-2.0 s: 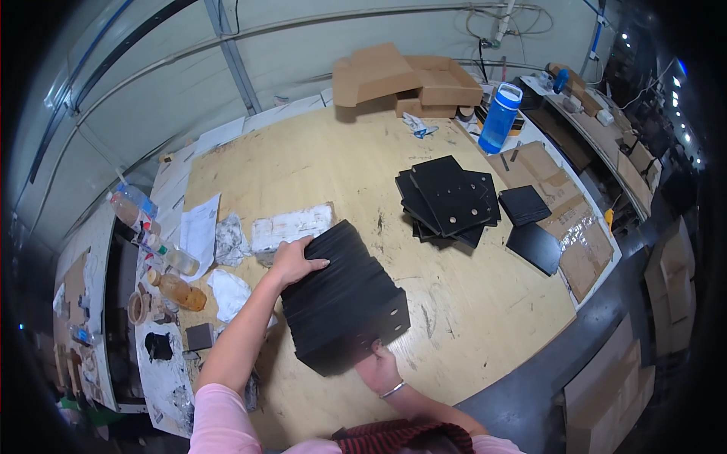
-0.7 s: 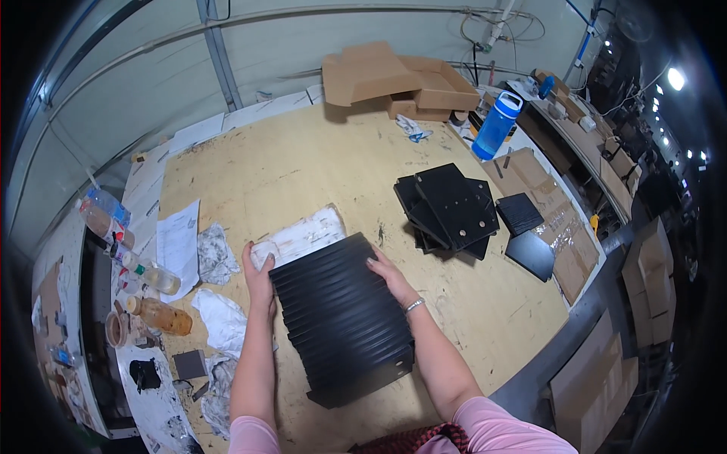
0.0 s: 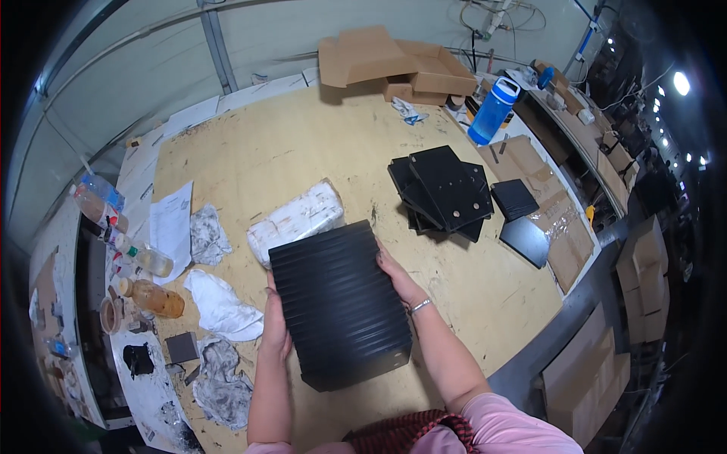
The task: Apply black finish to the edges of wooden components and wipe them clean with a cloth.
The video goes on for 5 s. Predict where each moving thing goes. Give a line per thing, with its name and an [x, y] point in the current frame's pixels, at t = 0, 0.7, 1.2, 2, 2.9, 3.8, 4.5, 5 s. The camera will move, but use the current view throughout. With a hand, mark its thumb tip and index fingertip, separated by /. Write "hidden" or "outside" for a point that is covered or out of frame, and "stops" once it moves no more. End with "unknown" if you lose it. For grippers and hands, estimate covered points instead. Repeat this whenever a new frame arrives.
small gray sponge applicator: [175, 370] [175, 370] [175, 370] [175, 370] [175, 370] [271, 376] [230, 383] [183, 367]
left hand: [268, 285]/[279, 265] [283, 295]/[286, 279] [315, 355]/[300, 331] [343, 366]/[301, 338] [225, 385]/[221, 379] [251, 398]/[256, 386] [140, 373]/[138, 373] [136, 361]/[134, 362]
right hand: [378, 250]/[372, 237] [381, 258]/[371, 251] [395, 299]/[391, 280] [395, 319]/[395, 296] [395, 317]/[393, 294] [266, 403]/[252, 382] [221, 400]/[215, 393] [168, 376]/[166, 374]

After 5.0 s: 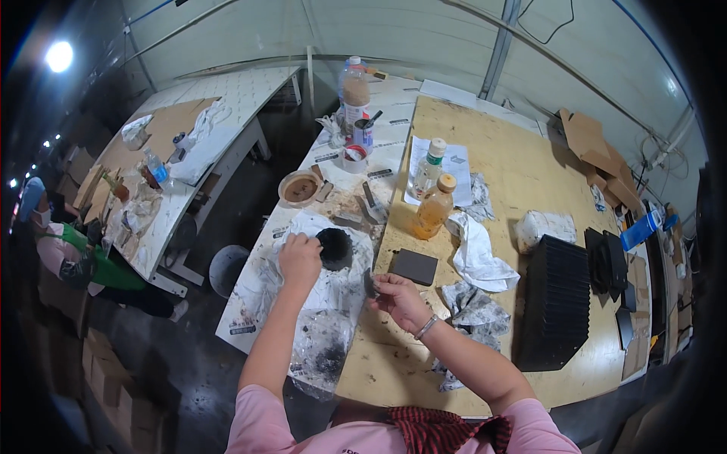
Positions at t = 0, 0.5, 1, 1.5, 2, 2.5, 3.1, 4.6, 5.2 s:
small gray sponge applicator: [370, 285] [366, 274] [355, 263] [355, 267] [364, 265] [361, 261] [357, 262] [375, 273] [403, 284]
thin metal spatula: [319, 246] [329, 251] [313, 253] [326, 267] [314, 250] [314, 255] [344, 267] [349, 265] [314, 258]
left hand: [319, 250]/[316, 250] [324, 254]/[323, 254] [300, 258]/[301, 260] [313, 271]/[315, 268] [308, 251]/[308, 250] [304, 258]/[306, 258] [335, 279]/[335, 281] [335, 276]/[335, 275] [308, 270]/[299, 263]
right hand: [376, 285]/[372, 282] [372, 270]/[369, 271] [365, 257]/[361, 259] [364, 261]/[357, 262] [373, 263]/[366, 264] [372, 259]/[367, 260] [366, 258]/[364, 259] [387, 270]/[381, 271] [420, 283]/[412, 281]

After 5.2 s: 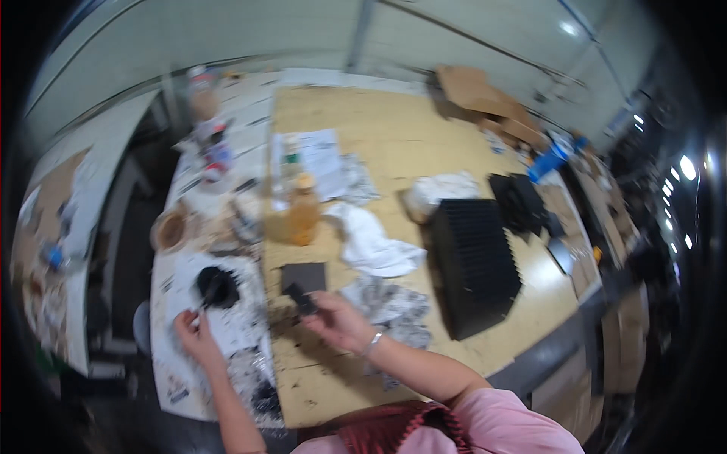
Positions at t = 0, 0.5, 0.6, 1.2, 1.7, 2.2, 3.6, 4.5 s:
small gray sponge applicator: [300, 299] [485, 274] [510, 273] [525, 271] [504, 262] [513, 260] [521, 279] [474, 307]
left hand: [204, 315]/[193, 311] [416, 355]/[415, 342] [430, 348]/[427, 331] [440, 339]/[431, 313] [436, 342]/[427, 316] [437, 342]/[428, 316] [438, 340]/[428, 315] [462, 318]/[461, 305]
right hand: [314, 295]/[305, 296] [484, 278]/[483, 271] [509, 279]/[511, 272] [526, 276]/[532, 270] [509, 269]/[513, 261] [513, 266]/[515, 259] [522, 285]/[523, 278] [506, 319]/[500, 303]

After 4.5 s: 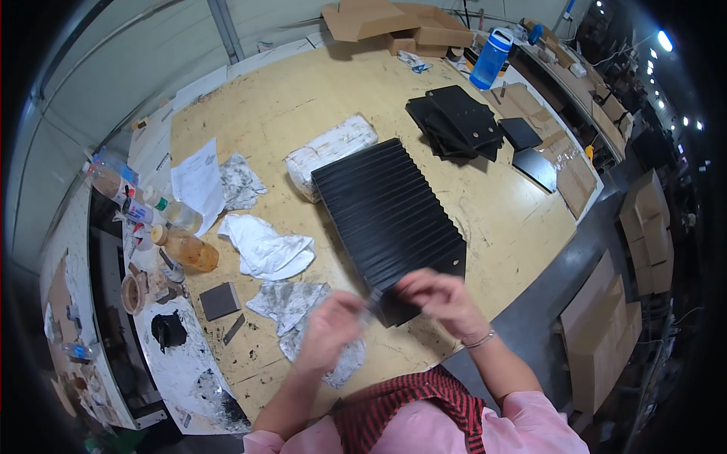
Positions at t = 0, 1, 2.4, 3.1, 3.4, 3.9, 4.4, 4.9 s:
small gray sponge applicator: [373, 303] [341, 258] [340, 281] [320, 255] [316, 235] [337, 203] [297, 217] [276, 256]
left hand: [359, 319]/[356, 303] [322, 281]/[347, 260] [328, 302]/[351, 279] [313, 274]/[328, 253] [310, 251]/[326, 230] [322, 224]/[344, 206] [292, 231]/[306, 215] [272, 270]/[269, 254]
right hand: [427, 310]/[417, 287] [435, 280]/[440, 248] [434, 278]/[441, 250] [435, 278]/[441, 252] [435, 278]/[441, 253] [438, 279]/[441, 252] [438, 281]/[443, 254] [448, 277]/[451, 256]

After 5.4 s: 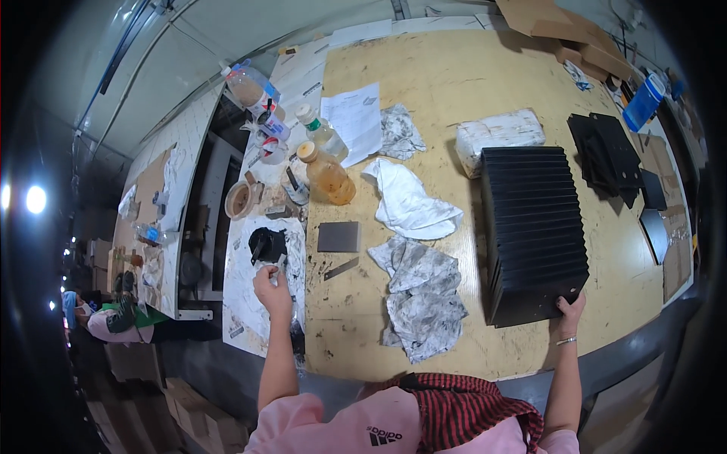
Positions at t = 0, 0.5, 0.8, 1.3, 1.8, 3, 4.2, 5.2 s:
stack of black wooden panels: [533, 233] [533, 234] [523, 231] [519, 219] [522, 225] [526, 240] [548, 219] [520, 230]
small gray sponge applicator: [276, 274] [296, 266] stops
stained gray-white rag: [421, 296] [421, 296] [421, 290] [535, 267] [540, 239] [510, 215] [540, 216] [511, 155]
left hand: [280, 274]/[274, 269] [354, 293]/[345, 270] [415, 300]/[416, 272] [523, 278]/[546, 254] [543, 242]/[551, 217] [495, 224]/[506, 218] [526, 235]/[525, 206] [522, 186]/[537, 166]
right hand: [559, 299]/[566, 285] [559, 297]/[565, 282] [553, 294]/[564, 274] [536, 295]/[556, 254] [532, 298]/[551, 256] [518, 286]/[543, 242] [527, 286]/[555, 248] [539, 294]/[559, 248]

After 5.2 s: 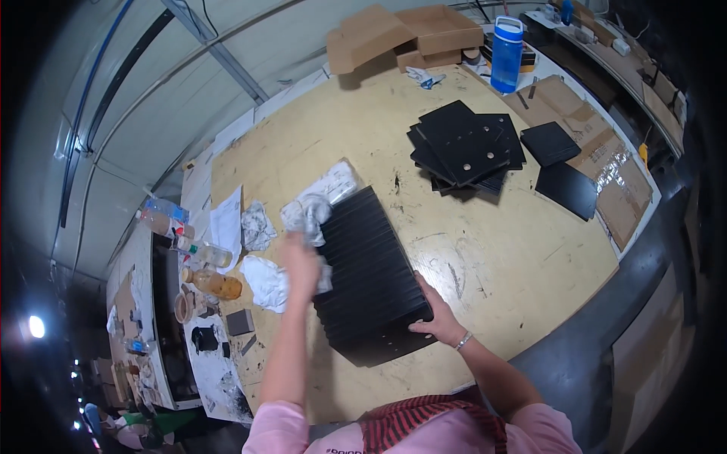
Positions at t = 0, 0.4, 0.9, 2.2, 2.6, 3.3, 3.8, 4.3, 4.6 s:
stained gray-white rag: [307, 227] [349, 223] [319, 247] [323, 236] [321, 239] [320, 238] [310, 242] [328, 229] [326, 230]
left hand: [333, 246]/[341, 222] [336, 234]/[352, 213] [300, 269]/[317, 254] [324, 242]/[324, 238] [330, 240]/[332, 234] [321, 245]/[320, 240] [315, 250]/[316, 243] [342, 230]/[343, 225] [342, 230]/[341, 226]
right hand: [411, 326]/[423, 274] [410, 329]/[421, 276] [411, 328]/[421, 276] [365, 229]/[377, 191] stops

